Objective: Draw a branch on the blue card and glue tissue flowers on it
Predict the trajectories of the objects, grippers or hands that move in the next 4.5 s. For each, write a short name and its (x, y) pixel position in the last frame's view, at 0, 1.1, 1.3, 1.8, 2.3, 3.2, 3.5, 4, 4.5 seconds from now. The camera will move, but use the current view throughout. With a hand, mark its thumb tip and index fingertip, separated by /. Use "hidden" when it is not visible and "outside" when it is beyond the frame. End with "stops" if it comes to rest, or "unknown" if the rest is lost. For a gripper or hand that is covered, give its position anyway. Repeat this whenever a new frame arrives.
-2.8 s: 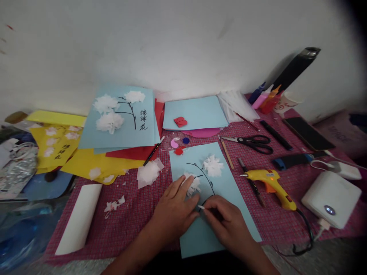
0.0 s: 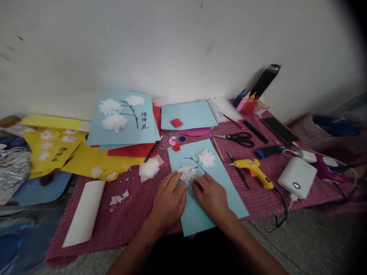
yellow hot glue gun: (253, 167) (253, 167) (253, 167) (253, 167) (248, 164) (223, 178) (220, 178) (212, 178) (212, 177)
folded white tissue petal: (192, 180) (193, 180) (192, 180) (205, 189) stops
left hand: (184, 191)/(188, 186) (183, 192)/(187, 188) (183, 191)/(188, 186) (192, 183)/(195, 172) (189, 179)/(192, 172) (189, 186)/(192, 170) (188, 179)/(190, 170) stops
right hand: (196, 183)/(194, 183) (195, 184)/(194, 180) (196, 183)/(194, 184) (220, 190)/(219, 182) (251, 174)/(252, 169) (221, 185)/(228, 182) (219, 186)/(226, 183) (214, 185)/(220, 184) (215, 185)/(219, 181)

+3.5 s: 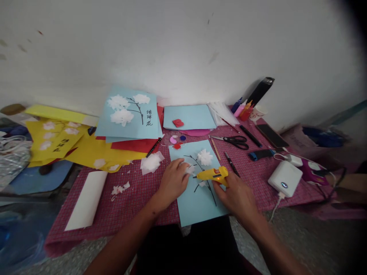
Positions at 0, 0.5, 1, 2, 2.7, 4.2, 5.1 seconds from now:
yellow hot glue gun: (217, 175) (209, 174) (209, 173) (225, 173) (209, 173) (233, 170) (243, 165)
right hand: (216, 182)/(222, 179) (211, 181)/(216, 180) (212, 181)/(216, 178) (222, 180)/(230, 184) (212, 180)/(215, 179) (227, 179)/(233, 182) (220, 185)/(217, 179)

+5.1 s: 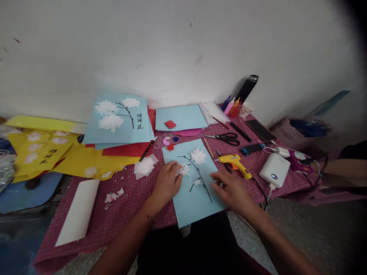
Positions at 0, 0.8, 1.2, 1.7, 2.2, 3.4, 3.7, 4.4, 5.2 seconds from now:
folded white tissue petal: (197, 183) (185, 175) (183, 175) (182, 177) (182, 176) hidden hidden hidden hidden
left hand: (180, 175)/(183, 167) (180, 175)/(183, 167) (173, 180)/(179, 175) (180, 183)/(181, 178) (176, 181)/(181, 175) (172, 178)/(177, 175) (181, 184)/(187, 174) (149, 202)/(156, 194) (152, 202)/(157, 200)
right hand: (214, 182)/(211, 177) (188, 179)/(189, 181) (188, 179)/(188, 182) (188, 179)/(188, 182) (187, 180)/(188, 181) (209, 185)/(208, 188) stops

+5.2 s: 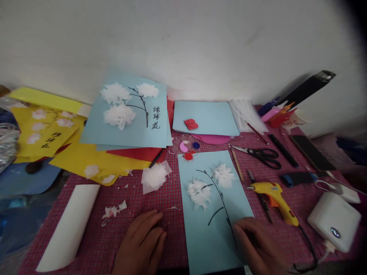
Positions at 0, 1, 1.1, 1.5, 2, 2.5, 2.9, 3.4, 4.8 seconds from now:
left hand: (159, 233)/(165, 231) (203, 257)/(206, 234) (205, 255)/(205, 234) (212, 248)/(209, 234) (207, 243)/(205, 229) (196, 242)/(198, 239) (204, 236)/(205, 229) (203, 228)/(205, 212) (102, 222)/(107, 212)
right hand: (238, 231)/(236, 232) (207, 220)/(202, 208) (210, 221)/(202, 210) (215, 218)/(205, 211) (214, 216)/(205, 209) (243, 230)/(237, 222) (240, 233)/(233, 225) (239, 233)/(233, 225) unknown

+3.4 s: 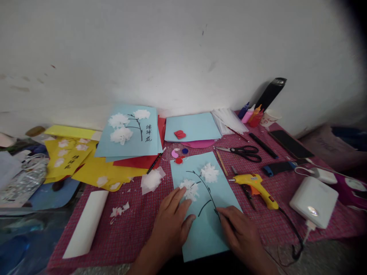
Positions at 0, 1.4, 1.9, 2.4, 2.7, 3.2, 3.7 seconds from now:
small white tissue scrap: (126, 206) (126, 206) (126, 206) (126, 206) (127, 207) (123, 215) (166, 235)
left hand: (190, 216)/(191, 202) (110, 216)/(115, 208) (143, 199)/(144, 195) (110, 210)/(117, 205) (120, 213)/(125, 205) (115, 221)/(120, 220) (161, 244)/(168, 246)

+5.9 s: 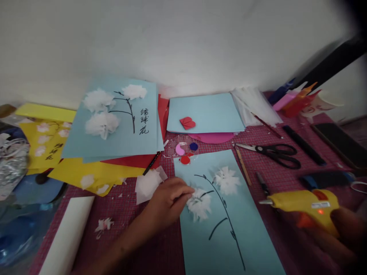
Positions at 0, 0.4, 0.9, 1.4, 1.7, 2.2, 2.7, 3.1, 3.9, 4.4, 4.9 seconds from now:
yellow hot glue gun: (271, 199) (253, 195) (230, 191) (226, 192) (223, 194) (233, 194) (232, 195) (232, 195) (229, 196) (234, 198) (252, 203)
small white tissue scrap: (194, 192) (197, 193) (200, 192) (200, 193) (199, 193) (202, 194) (201, 194) (202, 194) (201, 192) (202, 193) (204, 196)
left hand: (190, 194)/(196, 195) (195, 192)/(201, 192) (196, 194)/(201, 196) (195, 194)/(201, 195) (195, 193)/(201, 194) (197, 195)/(203, 196) (197, 196)/(202, 196) (196, 195)/(202, 196) (196, 193)/(202, 195) (196, 194)/(202, 196) (198, 197)/(203, 195)

